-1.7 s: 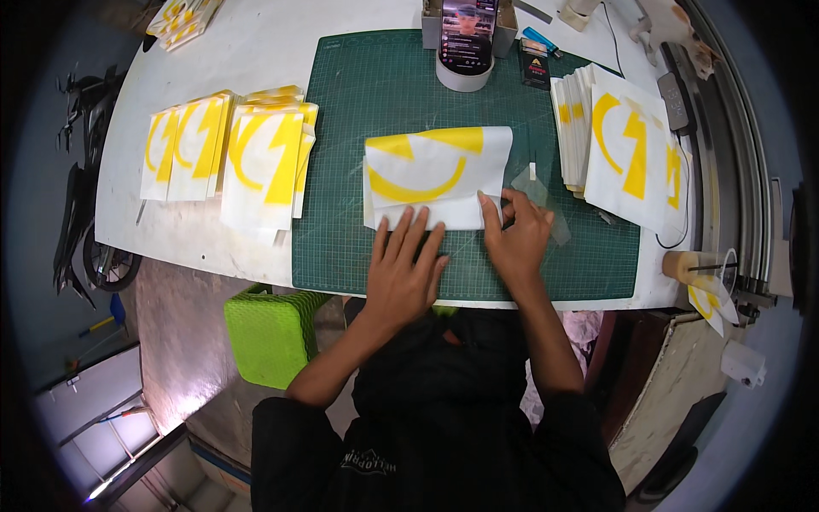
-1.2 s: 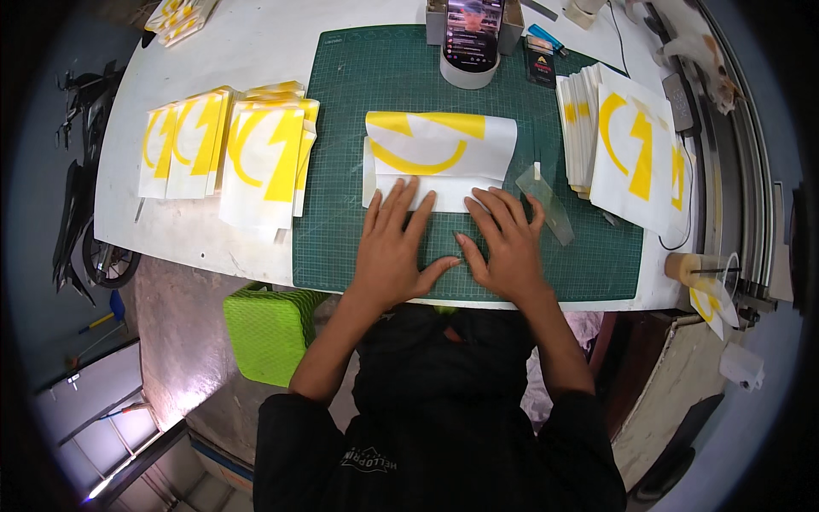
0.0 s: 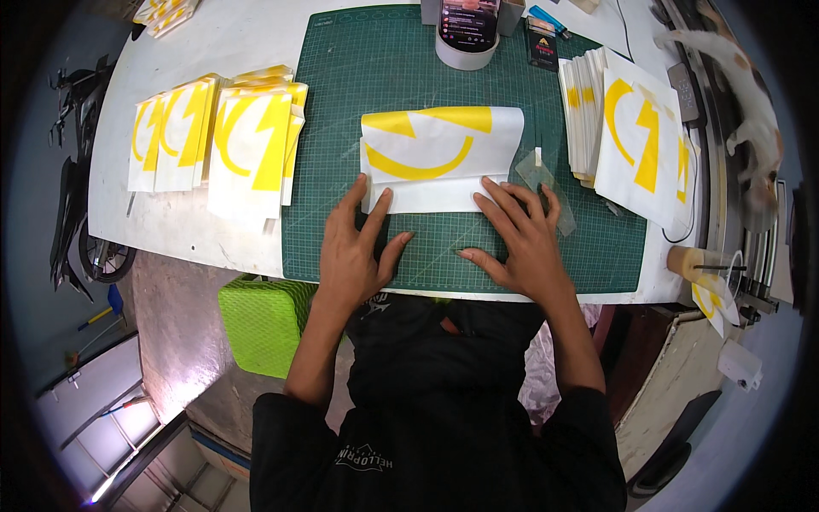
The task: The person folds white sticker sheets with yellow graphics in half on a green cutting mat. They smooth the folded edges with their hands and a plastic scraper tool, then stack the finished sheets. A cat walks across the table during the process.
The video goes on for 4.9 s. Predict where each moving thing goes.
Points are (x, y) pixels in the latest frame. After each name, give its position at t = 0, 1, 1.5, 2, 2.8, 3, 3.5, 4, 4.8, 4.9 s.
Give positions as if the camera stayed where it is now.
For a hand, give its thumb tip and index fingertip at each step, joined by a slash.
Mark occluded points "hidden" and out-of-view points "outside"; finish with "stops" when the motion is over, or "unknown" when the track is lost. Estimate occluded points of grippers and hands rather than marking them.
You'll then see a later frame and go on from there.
white sticker sheet with yellow graphic: (440, 160) (438, 152) (438, 152) (438, 157) (439, 160) (436, 159) (440, 153) (452, 189) stops
left hand: (400, 237)/(388, 191) (409, 227)/(381, 184) (452, 235)/(444, 188) (452, 242)/(444, 197) (411, 246)/(397, 194) (413, 248)/(393, 195) (473, 252)/(451, 200) (476, 296)/(463, 244) (438, 246)/(449, 159) (434, 247)/(440, 154)
right hand: (464, 255)/(481, 202) (466, 244)/(478, 196) (500, 224)/(511, 183) (471, 242)/(473, 217) (442, 245)/(449, 210) (497, 241)/(508, 213) (496, 241)/(508, 213) (547, 135)/(513, 117) (459, 256)/(466, 192) (460, 236)/(480, 151)

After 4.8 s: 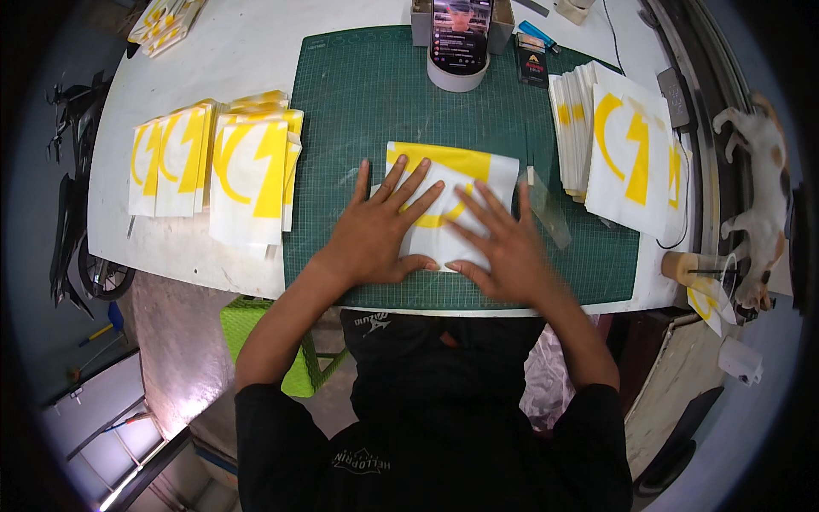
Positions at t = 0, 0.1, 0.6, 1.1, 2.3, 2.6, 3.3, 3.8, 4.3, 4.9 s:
white sticker sheet with yellow graphic: (449, 205) (446, 207) (446, 206) (445, 207) (444, 223) (446, 219) (445, 232) stops
left hand: (434, 266)/(441, 181) (430, 267)/(432, 176) (414, 266)/(415, 148) (423, 267)/(422, 203) (400, 241)/(401, 232) (394, 244)/(398, 232) (421, 297)/(422, 265) stops
right hand: (454, 274)/(458, 212) (454, 255)/(471, 171) (425, 205)/(439, 156) (470, 255)/(469, 211) (492, 241)/(497, 235) (488, 245)/(490, 229) (463, 298)/(467, 268) stops

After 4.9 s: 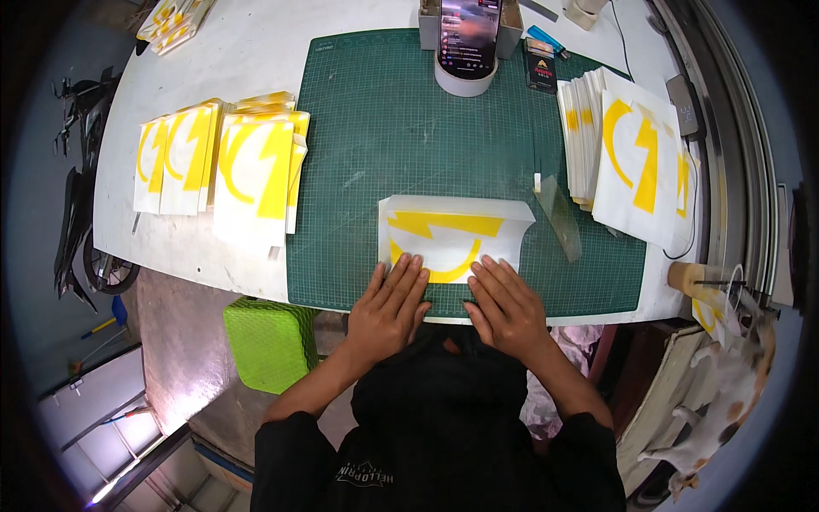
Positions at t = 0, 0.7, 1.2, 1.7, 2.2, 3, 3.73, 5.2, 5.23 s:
white sticker sheet with yellow graphic: (452, 241) (453, 247) (453, 250) (444, 244) (436, 242) (442, 254) (442, 253) (433, 242) (433, 242)
left hand: (425, 304)/(426, 270) (446, 310)/(443, 274) (414, 310)/(398, 271) (403, 306)/(376, 264) (458, 312)/(446, 260) (481, 337)/(465, 281) (451, 300)/(451, 255) (452, 280)/(390, 211) (451, 279)/(390, 211)
right hand: (470, 306)/(473, 281) (454, 309)/(452, 273) (480, 305)/(482, 273) (490, 299)/(493, 269) (462, 310)/(464, 268) (461, 255)/(462, 233) (456, 216)/(463, 215) (420, 248)/(415, 230) (420, 249)/(415, 230)

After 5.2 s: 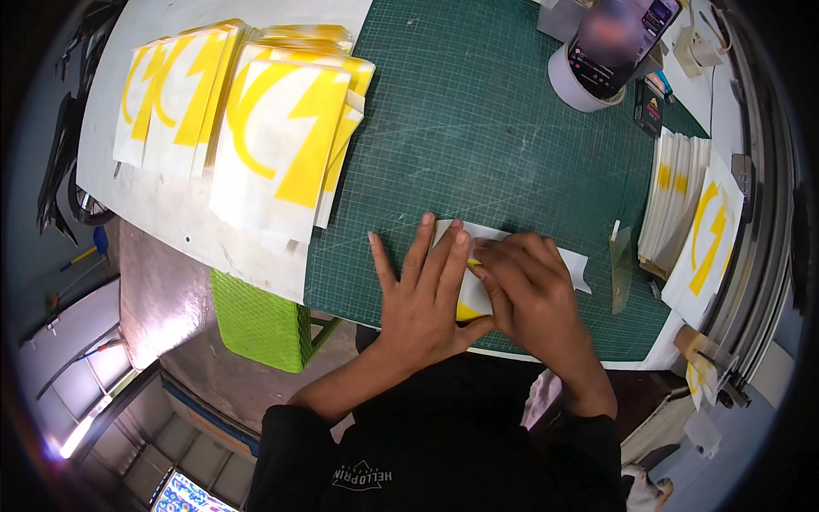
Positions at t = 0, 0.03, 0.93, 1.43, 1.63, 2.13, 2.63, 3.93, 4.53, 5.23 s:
left hand: (503, 313)/(460, 228) (503, 313)/(459, 228) (497, 312)/(448, 228) (483, 309)/(445, 228) (479, 306)/(444, 227) (474, 307)/(441, 225) (492, 323)/(441, 226) (500, 326)/(463, 237) (441, 305)/(465, 235) (441, 310)/(465, 239)
right hand: (481, 276)/(482, 255) (480, 276)/(482, 255) (473, 284)/(475, 260) (469, 288)/(470, 260) (467, 285)/(469, 257) (464, 274)/(460, 236) (545, 291)/(560, 259) (494, 236)/(499, 234) (491, 229)/(504, 222) (491, 228)/(503, 221)

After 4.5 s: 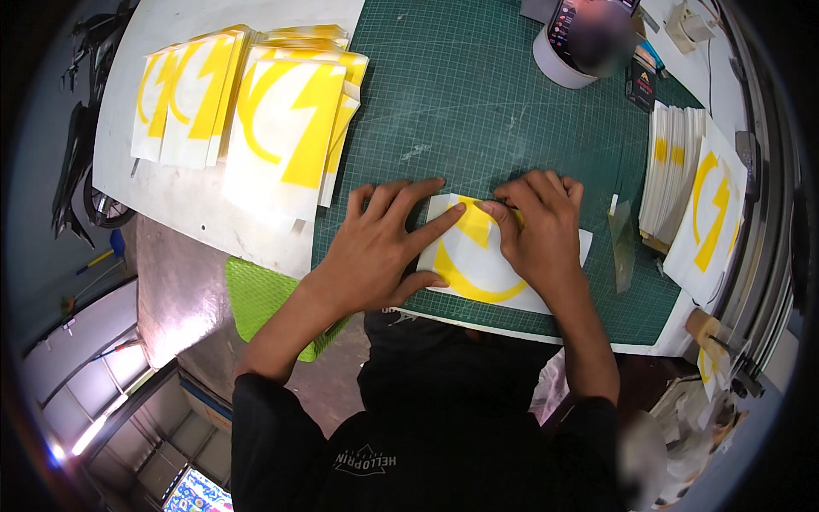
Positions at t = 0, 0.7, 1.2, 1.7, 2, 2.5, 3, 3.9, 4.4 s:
left hand: (442, 281)/(462, 212) (442, 287)/(463, 215) (444, 287)/(465, 226) (445, 289)/(465, 229) (445, 289)/(464, 229) (445, 289)/(466, 229) (446, 290)/(465, 226) (441, 284)/(458, 218) (437, 283)/(449, 217)
right hand: (488, 206)/(501, 199) (488, 205)/(500, 198) (478, 214)/(483, 208) (473, 209)/(481, 212) (469, 207)/(473, 207) (484, 219)/(487, 207) (471, 207)/(482, 211) (438, 279)/(468, 216) (495, 303)/(548, 249)

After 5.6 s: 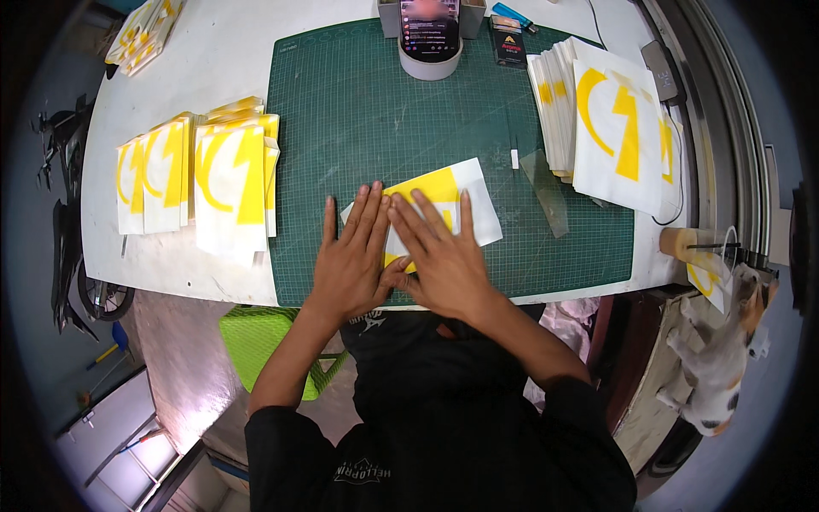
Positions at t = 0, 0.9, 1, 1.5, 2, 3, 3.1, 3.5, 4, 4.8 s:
clear plastic scraper: (545, 193) (545, 193) (545, 193) (545, 193) (545, 193) (543, 187) (541, 191) (417, 264) (480, 221) (454, 167)
left hand: (405, 257)/(384, 198) (457, 237)/(437, 182) (458, 235)/(439, 181) (471, 232)/(471, 180) (477, 229)/(466, 172) (395, 263)/(362, 206) (399, 266)/(364, 204) (392, 259)/(360, 204) (396, 263)/(352, 204) (400, 262)/(348, 203)
right hand: (387, 280)/(399, 210) (453, 288)/(475, 228) (457, 289)/(479, 230) (461, 294)/(480, 242) unknown

